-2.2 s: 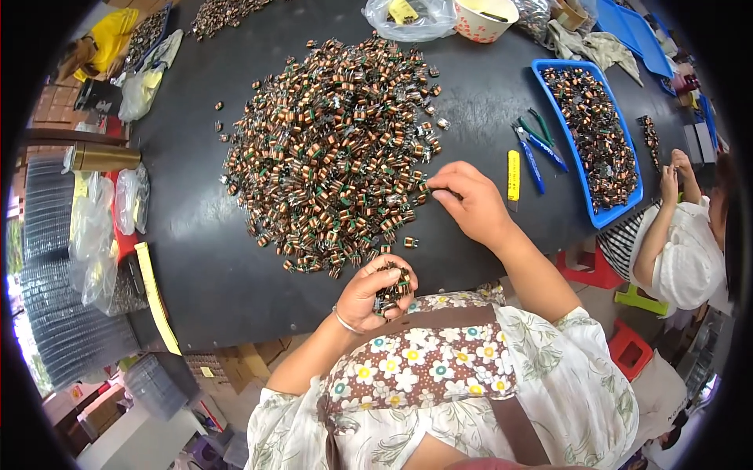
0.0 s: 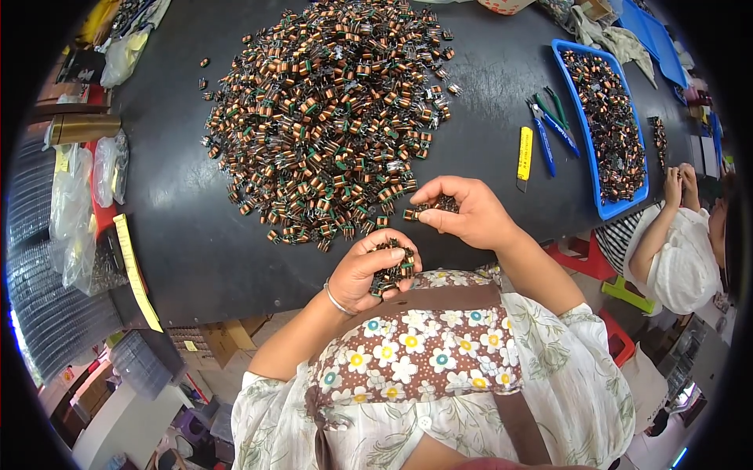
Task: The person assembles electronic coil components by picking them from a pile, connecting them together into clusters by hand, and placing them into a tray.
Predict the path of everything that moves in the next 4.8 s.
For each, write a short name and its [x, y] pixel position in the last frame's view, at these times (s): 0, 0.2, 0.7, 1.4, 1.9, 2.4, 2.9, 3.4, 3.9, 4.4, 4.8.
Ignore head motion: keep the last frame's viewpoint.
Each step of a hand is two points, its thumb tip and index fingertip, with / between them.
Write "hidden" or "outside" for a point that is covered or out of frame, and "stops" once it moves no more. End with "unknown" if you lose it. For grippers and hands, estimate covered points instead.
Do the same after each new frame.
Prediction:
handful of copper coils: hidden [392, 269] [391, 267] [390, 266] [393, 268] [393, 267] [393, 266] [396, 274] [400, 282] [400, 265] [356, 223]
right hand: [424, 215]/[416, 202] [433, 223]/[425, 210] [419, 224]/[421, 207] [427, 218]/[416, 203] [417, 197]/[423, 189] [423, 212]/[412, 199] [423, 218]/[415, 208] [420, 219]/[416, 208] [389, 294]/[388, 287] [434, 255]/[427, 247] [466, 192]/[463, 186]

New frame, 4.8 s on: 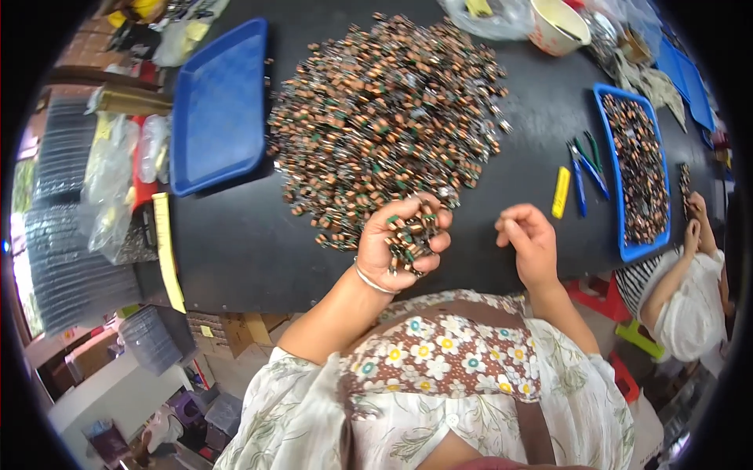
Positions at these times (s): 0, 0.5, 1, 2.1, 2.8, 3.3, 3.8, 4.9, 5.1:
handful of copper coils: [411, 239] [192, 136] [210, 222] stops
blue plastic tray: [219, 110] [219, 110] [217, 119] [218, 220] [226, 209] stops
small cluster of copper coils: hidden hidden hidden hidden [336, 279] [446, 259] [437, 280] stops
left hand: [408, 201]/[428, 204] [176, 124]/[184, 116] [221, 176]/[206, 160] [294, 256]/[293, 228] [335, 281]/[338, 274] [445, 264]/[448, 252] [439, 284]/[442, 272] stops
right hand: [507, 223]/[505, 217] [488, 232]/[487, 228] [486, 232]/[485, 228] [460, 217]/[455, 207] [469, 232]/[464, 220] [472, 260]/[470, 243] [484, 239]/[484, 226] [457, 280]/[449, 267] [456, 277]/[446, 266]

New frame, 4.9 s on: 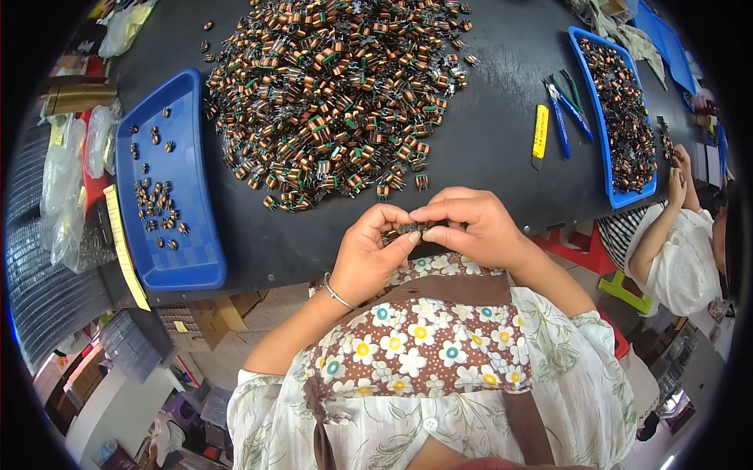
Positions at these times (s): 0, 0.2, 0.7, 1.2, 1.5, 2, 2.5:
small cluster of copper coils: [409, 229] [405, 230] [397, 227] [394, 231] [392, 233] [399, 238] [401, 235]
left hand: [417, 234]/[412, 219] [413, 234]/[410, 222] [409, 230]/[402, 216] [409, 233]/[403, 220] [409, 234]/[403, 222] [418, 245]/[415, 236] [414, 242]/[409, 226]
right hand: [431, 232]/[420, 217] [429, 228]/[416, 215] [432, 217]/[428, 205] [419, 164]/[408, 151] [434, 181]/[424, 171] [444, 208]/[436, 201] [430, 233]/[437, 220]

